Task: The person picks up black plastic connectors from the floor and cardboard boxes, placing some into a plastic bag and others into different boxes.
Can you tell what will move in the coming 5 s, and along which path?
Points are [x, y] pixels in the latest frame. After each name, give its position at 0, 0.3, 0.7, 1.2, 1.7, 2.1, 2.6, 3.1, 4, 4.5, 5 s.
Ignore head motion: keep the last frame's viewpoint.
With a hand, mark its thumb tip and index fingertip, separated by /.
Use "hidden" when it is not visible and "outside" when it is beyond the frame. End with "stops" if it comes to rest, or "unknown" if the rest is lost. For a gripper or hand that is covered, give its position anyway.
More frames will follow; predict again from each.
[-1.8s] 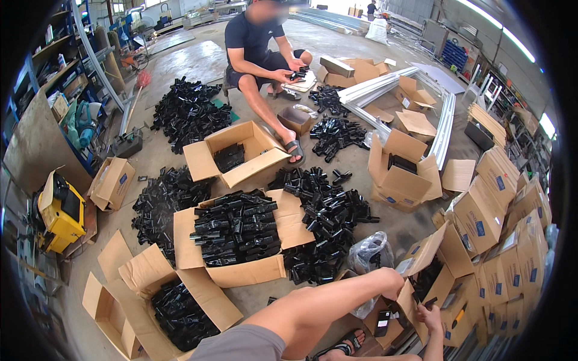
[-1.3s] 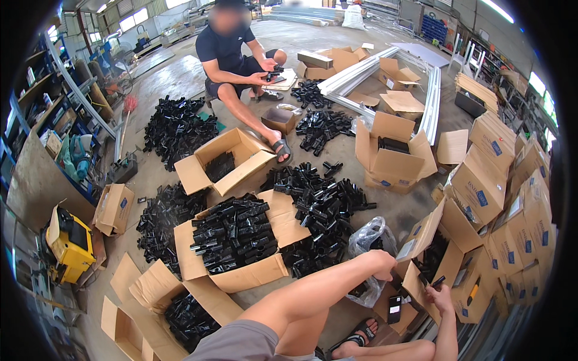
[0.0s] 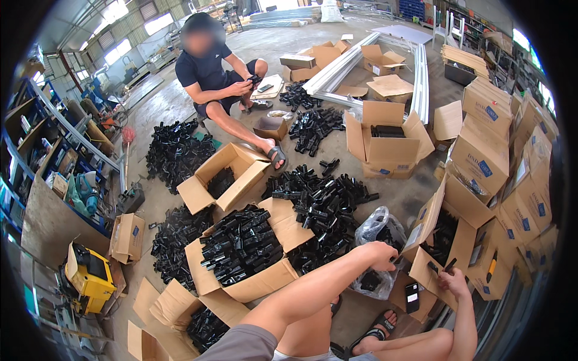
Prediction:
black connector piece: [450, 265] [450, 265] [450, 265] [453, 268] [455, 264] [460, 257] [446, 237] [448, 237] [452, 247] [449, 246] [446, 249]
black connector piece: hidden hidden hidden hidden hidden hidden hidden hidden [439, 237] [440, 256] [440, 261]
right hand: [442, 274]/[443, 274] [442, 273]/[442, 273] [442, 273]/[442, 273] [444, 274]/[445, 277] [447, 273]/[448, 272] [454, 265]/[454, 263] [449, 243]/[448, 240] [449, 243]/[449, 242] [455, 251]/[453, 250] [452, 252]/[451, 250] [447, 251]/[448, 249]

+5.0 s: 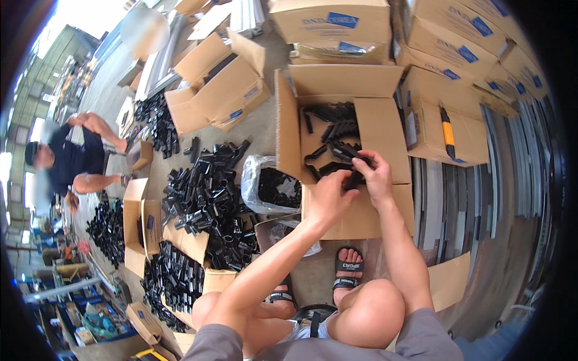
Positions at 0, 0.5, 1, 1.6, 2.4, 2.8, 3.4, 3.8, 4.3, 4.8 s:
black connector half shell: [255, 295] [255, 295] [255, 295] [254, 294] [134, 261] [131, 252] [128, 239] [126, 231] [137, 264] [170, 276]
black connector mating half: hidden hidden hidden hidden hidden hidden hidden [134, 223] [145, 262] [177, 280]
left hand: [355, 192]/[348, 173] [225, 284]/[212, 258] [260, 302]/[250, 301] [259, 289]/[257, 291] [137, 253]/[139, 251] [145, 232]/[144, 231] [150, 224]/[149, 223] [124, 229]/[127, 226] [132, 261]/[135, 260] [163, 273]/[168, 267]
right hand: [355, 159]/[358, 153] [338, 131]/[350, 127] [399, 174]/[399, 168] [316, 291]/[315, 270] [324, 255]/[327, 240] [324, 260]/[335, 254] [297, 256]/[309, 251] [246, 239]/[256, 237] [204, 167]/[213, 155] [215, 167]/[214, 163]

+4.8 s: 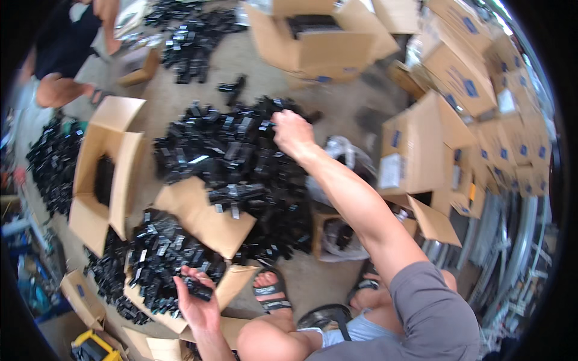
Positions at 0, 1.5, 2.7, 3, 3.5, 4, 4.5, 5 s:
black connector half shell: [195, 288] [435, 286] [456, 283] [458, 284] [460, 289] [459, 290] [460, 297] [460, 296]
black connector mating half: [201, 291] [441, 278] [459, 276] [464, 277] [463, 283] [461, 285] [463, 292] [462, 291]
left hand: [172, 278]/[182, 268] [435, 300]/[435, 275] [439, 297]/[446, 271] [442, 297]/[452, 270] [439, 302]/[451, 276] [438, 307]/[446, 279] [439, 311]/[448, 283] [440, 313]/[446, 287]
right hand: [278, 130]/[277, 124] [442, 285]/[435, 279] [465, 298]/[463, 268] [468, 298]/[467, 268] [472, 303]/[469, 276] [464, 307]/[465, 279] [468, 315]/[466, 287] [464, 312]/[468, 285]

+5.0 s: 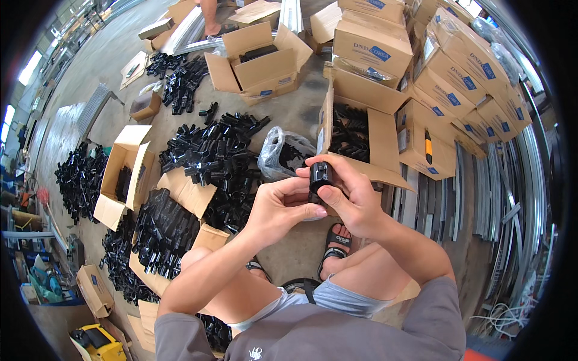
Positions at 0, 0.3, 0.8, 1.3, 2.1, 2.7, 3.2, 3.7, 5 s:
black connector half shell: [319, 180] [312, 180] [310, 187] [287, 178] [229, 161] [226, 158] [240, 163] [214, 146] [247, 163]
black connector mating half: [324, 178] [316, 179] [313, 189] [291, 177] [233, 157] [229, 155] [243, 160] [218, 145] [252, 159]
left hand: [322, 214]/[322, 187] [314, 211]/[314, 186] [315, 208]/[311, 192] [299, 195]/[285, 145] [241, 174]/[218, 134] [238, 176]/[224, 139] [252, 180]/[240, 139] [227, 163]/[207, 121] [252, 185]/[232, 133]
right hand: [318, 188]/[311, 162] [313, 190]/[307, 160] [313, 183]/[312, 169] [327, 155]/[322, 142] [294, 168]/[296, 169] [300, 172]/[301, 169] [301, 175]/[301, 170] [273, 142]/[271, 136] [253, 179]/[256, 165]

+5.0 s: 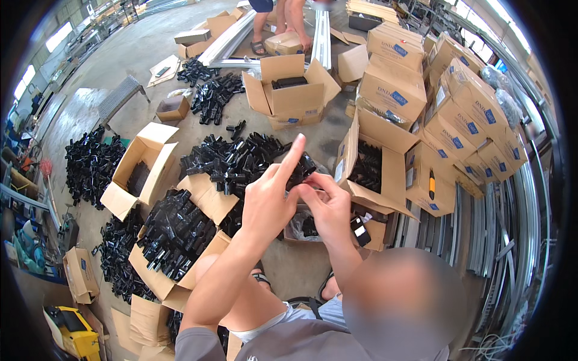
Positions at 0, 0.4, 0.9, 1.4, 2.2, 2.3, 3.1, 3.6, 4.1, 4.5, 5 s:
black connector half shell: [301, 171] [302, 175] [291, 159] [284, 157] [287, 156] [289, 158] [297, 153] [307, 158] [309, 160] [308, 162] [313, 165]
black connector mating half: [305, 168] [305, 174] [294, 159] [287, 157] [290, 157] [291, 158] [301, 152] [310, 157] [312, 159] [311, 162] [317, 165]
small nut: hidden hidden hidden hidden hidden hidden [305, 165] [309, 168] [313, 171] [316, 174] [321, 176]
left hand: [300, 190]/[301, 142] [296, 177]/[298, 178] [284, 162]/[292, 163] [278, 161]/[282, 161] [284, 163]/[284, 161] [287, 163]/[288, 162] [300, 169]/[293, 160] [309, 175]/[301, 166] [310, 176]/[304, 166] [308, 180]/[301, 171] [314, 181]/[308, 171]
right hand: [302, 185]/[303, 175] [307, 178]/[299, 179] [314, 218]/[315, 218] [305, 229]/[305, 225] [311, 204]/[316, 203] [312, 189]/[317, 183] [308, 165]/[311, 160] [315, 162]/[321, 172] [318, 171]/[320, 168] [320, 173]/[323, 173] [319, 176]/[323, 176]

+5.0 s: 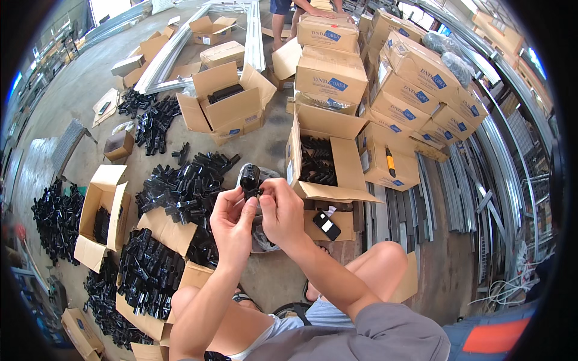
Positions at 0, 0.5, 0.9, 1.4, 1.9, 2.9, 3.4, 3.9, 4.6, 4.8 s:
black connector half shell: [250, 182] [237, 177] [210, 178] [256, 183] [158, 330] hidden hidden hidden hidden hidden
black connector mating half: [254, 181] [240, 175] [213, 175] [258, 180] [158, 328] hidden hidden hidden hidden hidden
left hand: [254, 199]/[246, 190] [240, 195]/[231, 185] [213, 184]/[216, 183] [259, 193]/[253, 191] [155, 326]/[158, 323] [184, 322]/[174, 307] [179, 320]/[169, 307] [215, 281]/[208, 286] [243, 281]/[234, 295] [249, 284]/[238, 297]
right hand: [259, 193]/[264, 190] [308, 148]/[292, 181] [301, 183]/[300, 182] [277, 180]/[282, 185] [280, 217]/[277, 215] [328, 234]/[324, 224] [319, 234]/[316, 220] [335, 246]/[333, 234] stops

